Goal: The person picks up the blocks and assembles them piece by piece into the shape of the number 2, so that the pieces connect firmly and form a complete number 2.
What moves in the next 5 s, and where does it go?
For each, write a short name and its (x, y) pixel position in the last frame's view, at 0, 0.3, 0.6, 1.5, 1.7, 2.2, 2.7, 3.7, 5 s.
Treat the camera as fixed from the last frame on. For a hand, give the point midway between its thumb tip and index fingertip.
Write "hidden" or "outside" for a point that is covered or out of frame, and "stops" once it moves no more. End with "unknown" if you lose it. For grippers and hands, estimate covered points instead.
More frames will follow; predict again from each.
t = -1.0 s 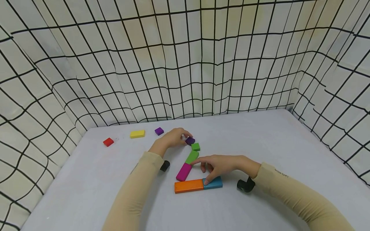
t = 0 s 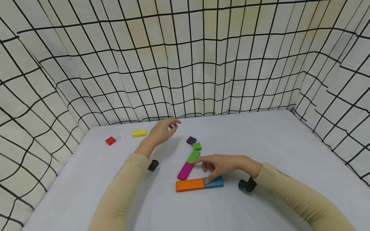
bright purple square block: (161, 130) (161, 130) (161, 130) (161, 130) (161, 130) (162, 130) (162, 130) (164, 133) (169, 133)
left hand: (172, 126) (164, 126) (156, 127) (151, 127) (152, 128) (155, 129) (156, 130) (158, 133) (161, 133)

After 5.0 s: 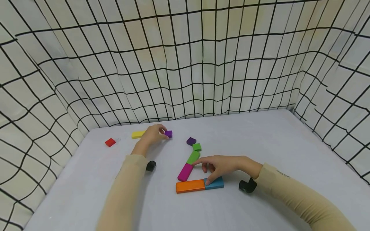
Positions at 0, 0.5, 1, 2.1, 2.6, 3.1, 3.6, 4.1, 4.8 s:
bright purple square block: (168, 134) (174, 135) (177, 135) (183, 139) stops
left hand: (161, 134) (166, 135) (169, 135) (174, 139) (174, 140) (174, 141) (175, 141) (174, 140) (168, 131)

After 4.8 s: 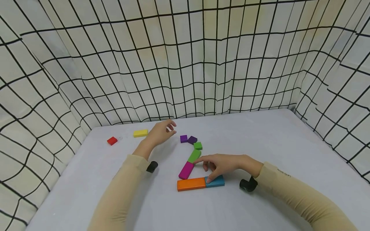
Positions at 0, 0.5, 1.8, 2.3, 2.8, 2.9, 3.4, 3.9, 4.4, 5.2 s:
yellow rectangular block: (140, 133) (140, 133) (140, 133) (140, 133) (143, 133) (143, 133) (143, 133) (143, 132) (147, 131) (152, 132)
left hand: (169, 129) (162, 126) (134, 129) (134, 130) (135, 132) (135, 132) (135, 133) (136, 131) (140, 130) (146, 132)

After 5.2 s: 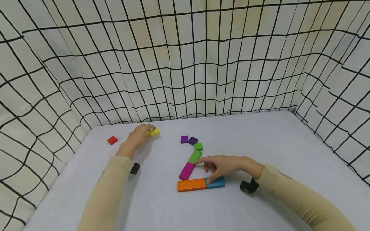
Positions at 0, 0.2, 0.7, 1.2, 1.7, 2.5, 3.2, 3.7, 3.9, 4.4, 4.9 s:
yellow rectangular block: (153, 132) (155, 132) (159, 134) (163, 135) (167, 137) (172, 140) (174, 141) stops
left hand: (146, 132) (148, 133) (151, 133) (156, 134) (160, 136) (165, 139) (167, 140) stops

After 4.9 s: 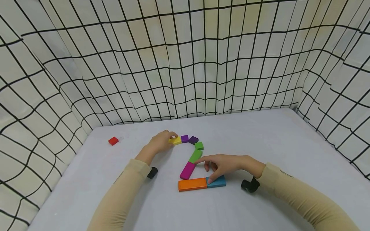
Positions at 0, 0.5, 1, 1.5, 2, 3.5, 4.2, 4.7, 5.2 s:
left hand: (168, 141) (164, 136) (152, 131) (137, 131) (122, 131) (107, 140) (107, 141) (108, 139) (112, 137)

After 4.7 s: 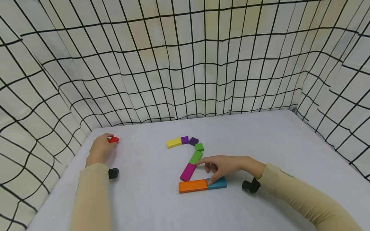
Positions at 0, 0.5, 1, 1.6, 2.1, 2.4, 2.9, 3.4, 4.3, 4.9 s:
red square block: (114, 140) (117, 138) (122, 136) (128, 138) (136, 136) (139, 136) (147, 137) (154, 139) (159, 144) (161, 146)
left hand: (107, 140) (112, 139) (116, 136) (123, 137) (129, 136) (133, 136) (142, 136) (148, 139) (153, 144) (154, 146)

